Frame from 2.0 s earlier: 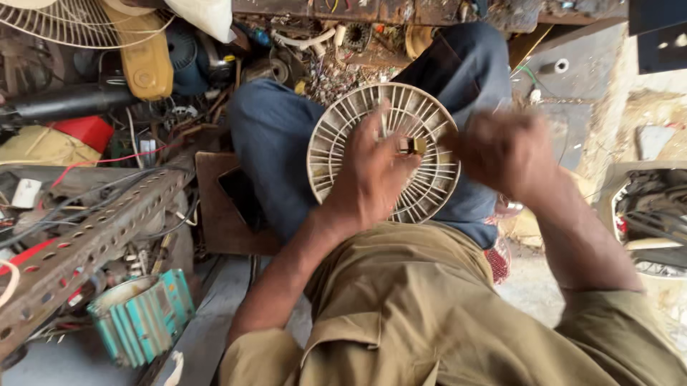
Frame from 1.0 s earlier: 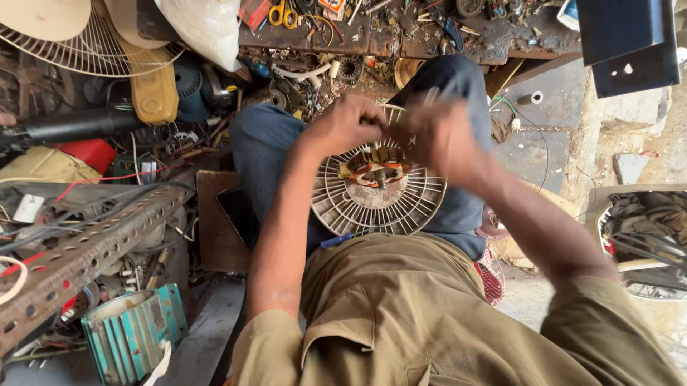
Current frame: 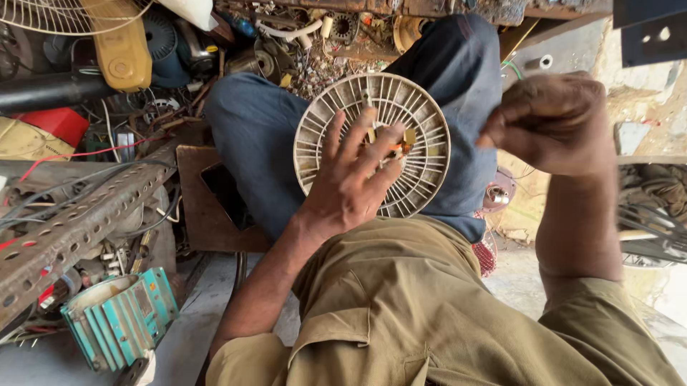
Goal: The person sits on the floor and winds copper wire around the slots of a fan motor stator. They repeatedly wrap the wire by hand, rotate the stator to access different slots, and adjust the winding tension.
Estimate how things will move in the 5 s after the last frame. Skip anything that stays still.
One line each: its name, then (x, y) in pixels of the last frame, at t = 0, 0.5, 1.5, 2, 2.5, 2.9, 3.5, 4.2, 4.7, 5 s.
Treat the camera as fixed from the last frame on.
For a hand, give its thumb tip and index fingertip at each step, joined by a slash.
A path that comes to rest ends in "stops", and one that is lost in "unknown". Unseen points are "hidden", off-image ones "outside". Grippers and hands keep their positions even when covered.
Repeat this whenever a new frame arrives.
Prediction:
fan motor stator with copper coils: (384, 140) (404, 147) (417, 168) (405, 163) (401, 156) (362, 165) (394, 158) (396, 165) (403, 168) (372, 164)
thin copper wire strand: (472, 145) (406, 86) (393, 116) (395, 119) (392, 110) (387, 125) (418, 158) (416, 155) (401, 112) (375, 172)
left hand: (396, 173)/(398, 162) (386, 140)/(386, 133) (411, 176)/(415, 154) (408, 168)/(414, 143) (405, 166)/(416, 137) (375, 133)/(374, 128) (383, 180)/(399, 168) (394, 197)/(396, 176) (397, 160)/(391, 146) (373, 139)/(375, 129)
right hand: (485, 134)/(492, 134) (409, 85)/(418, 77) (398, 129)/(395, 120) (394, 128)/(394, 120) (392, 120)/(393, 111) (393, 137)/(399, 132) (421, 177)/(420, 167) (417, 163)/(412, 154) (398, 119)/(403, 112) (395, 188)/(400, 184)

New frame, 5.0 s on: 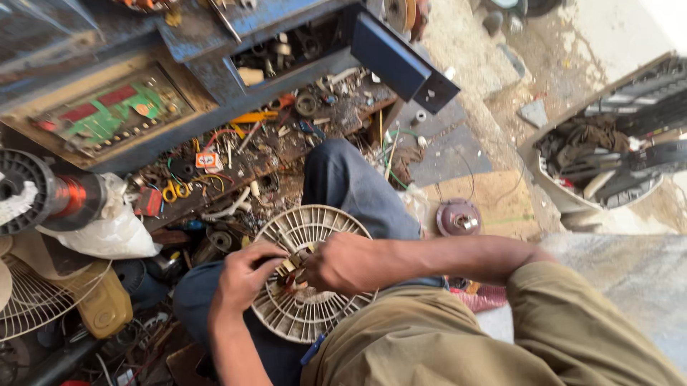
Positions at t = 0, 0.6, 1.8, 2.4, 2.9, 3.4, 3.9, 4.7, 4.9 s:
fan motor stator with copper coils: (295, 272) (305, 264) (307, 262) (304, 256) (302, 255) (279, 273) (292, 258) (285, 262) (299, 247)
thin copper wire strand: (297, 279) (302, 227) (316, 253) (312, 248) hidden hidden hidden (300, 262) (326, 232)
left hand: (283, 254)/(282, 246) (313, 284)/(309, 276) (303, 266)/(296, 260) (299, 259)/(289, 250) (301, 255)/(289, 245) (247, 283)/(220, 266) (284, 225)/(276, 228) (282, 236)/(278, 236) (293, 259)/(290, 252)
right hand: (321, 280)/(323, 275) (306, 233)/(304, 226) (331, 266)/(321, 248) (323, 261)/(313, 241) (328, 257)/(316, 237) (304, 251)/(278, 238) unknown

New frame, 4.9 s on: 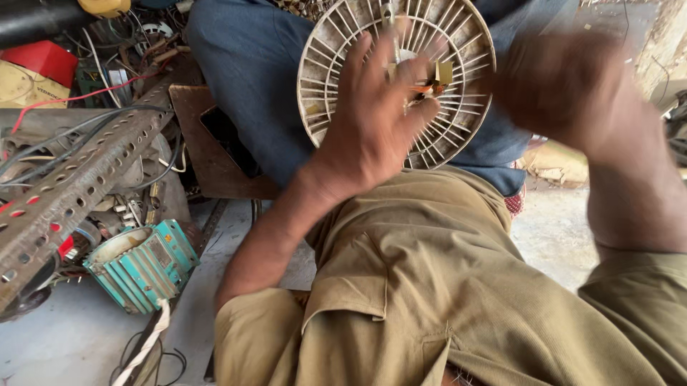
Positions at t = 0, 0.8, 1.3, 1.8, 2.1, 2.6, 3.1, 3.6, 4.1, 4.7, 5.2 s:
fan motor stator with copper coils: (419, 81) (404, 88) (381, 88) (394, 107) (400, 106) (398, 122) (414, 108) (398, 112) (410, 104) (405, 135) (407, 116)
thin copper wire strand: (474, 86) (413, 23) (443, 58) (419, 149) (435, 53) (434, 72) (434, 92) (405, 121) (415, 119) (425, 118) (471, 168)
left hand: (399, 93)/(401, 81) (395, 90)/(390, 83) (391, 112)/(389, 105) (395, 69)/(394, 63) (406, 121)/(391, 124) (426, 55)/(406, 35) (401, 130)/(411, 111) (394, 75)/(393, 65) (387, 123)/(406, 103) (375, 108)/(377, 88) (407, 133)/(424, 106)
right hand: (458, 99)/(464, 91) (437, 21)/(442, 19) (431, 73)/(445, 52) (424, 137)/(442, 144) (453, 50)/(463, 40) (432, 59)/(434, 51) (446, 104)/(443, 95) (429, 145)/(422, 130) (589, 203)/(539, 160) (432, 134)/(443, 108) (483, 175)/(486, 171)

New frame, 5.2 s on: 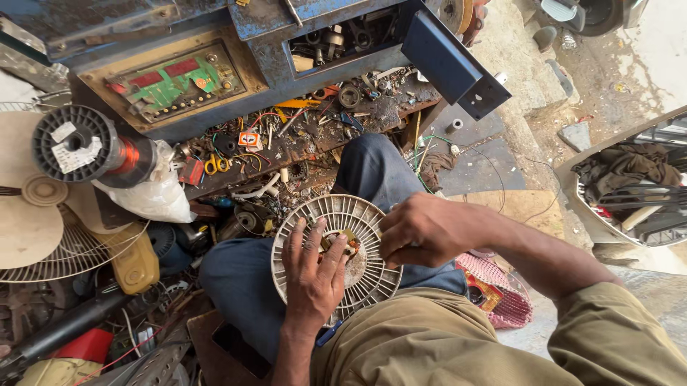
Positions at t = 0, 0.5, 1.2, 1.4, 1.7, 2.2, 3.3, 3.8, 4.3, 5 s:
fan motor stator with copper coils: (336, 247) (334, 249) (330, 253) (330, 253) (330, 253) (334, 255) (326, 243) (318, 252) stops
thin copper wire strand: (382, 262) (378, 182) (350, 258) (349, 263) (353, 268) (361, 249) (361, 232) (335, 266) (304, 185) (303, 192)
left hand: (345, 257)/(344, 236) (369, 242)/(370, 234) (411, 309)/(406, 308) (412, 308)/(408, 305) (408, 307)/(412, 289) (338, 268)/(339, 254) (336, 257)/(333, 249) (318, 226)/(316, 223) (315, 205)/(307, 205) (314, 206)/(305, 207)
right hand: (392, 263)/(393, 260) (384, 185)/(386, 178) (360, 266)/(345, 257) (362, 267)/(351, 267) (360, 269)/(359, 272) (378, 256)/(365, 250) (363, 248)/(361, 245) (336, 253)/(335, 250) (321, 197)/(320, 194) (318, 206)/(324, 204)

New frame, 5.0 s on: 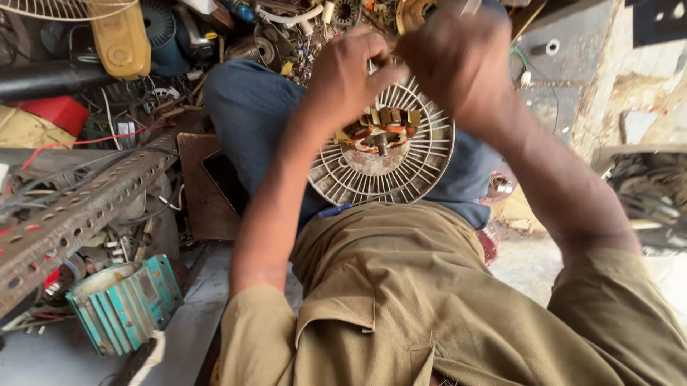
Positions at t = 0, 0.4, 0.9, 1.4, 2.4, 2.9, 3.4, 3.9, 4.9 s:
fan motor stator with copper coils: (378, 129) (392, 123) (394, 115) (369, 150) (383, 153) (392, 137) (376, 145) (394, 130) (399, 144)
thin copper wire strand: (395, 51) (415, 88) (418, 149) (412, 121) (400, 71) (416, 125) (389, 82) (414, 109) (511, 87)
left hand: (400, 76)/(385, 73) (396, 147)/(396, 127) (399, 122)/(400, 111) (384, 110)/(380, 97) (393, 111)/(382, 107) (386, 159)/(394, 145) (387, 108)/(375, 101) (387, 144)/(394, 133) (437, 89)/(437, 91)
right hand: (404, 78)/(411, 79) (420, 89)/(428, 85) (427, 149)/(420, 144) (397, 137)/(399, 129) (393, 107)/(393, 96) (419, 144)/(415, 140) (391, 109)/(399, 105) (427, 120)/(419, 111) (497, 99)/(505, 94)

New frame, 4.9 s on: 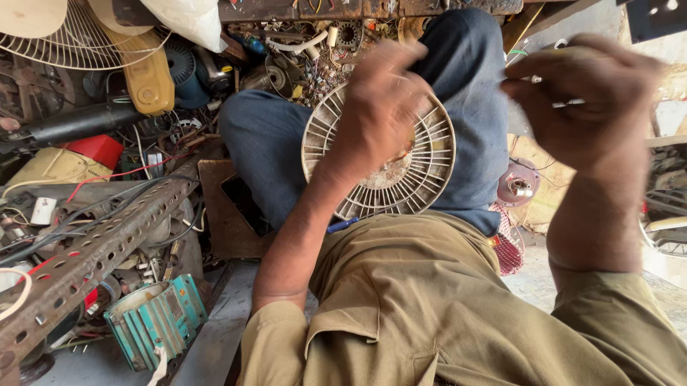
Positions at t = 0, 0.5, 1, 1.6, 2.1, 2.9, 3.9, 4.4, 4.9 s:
fan motor stator with copper coils: (395, 148) (389, 134) (387, 124) (377, 135) (386, 126) (382, 125) (378, 139) (376, 136) (387, 149)
thin copper wire strand: (500, 86) (451, 72) (414, 63) (398, 99) (391, 87) (387, 45) (402, 168) (388, 54) (403, 136)
left hand: (430, 92)/(430, 94) (392, 162)/(390, 149) (362, 146)/(354, 127) (390, 98)/(378, 96) (386, 136)/(387, 126) (393, 83)/(380, 85) (377, 104)/(381, 99) (402, 77)/(387, 66) (389, 168)/(392, 149)

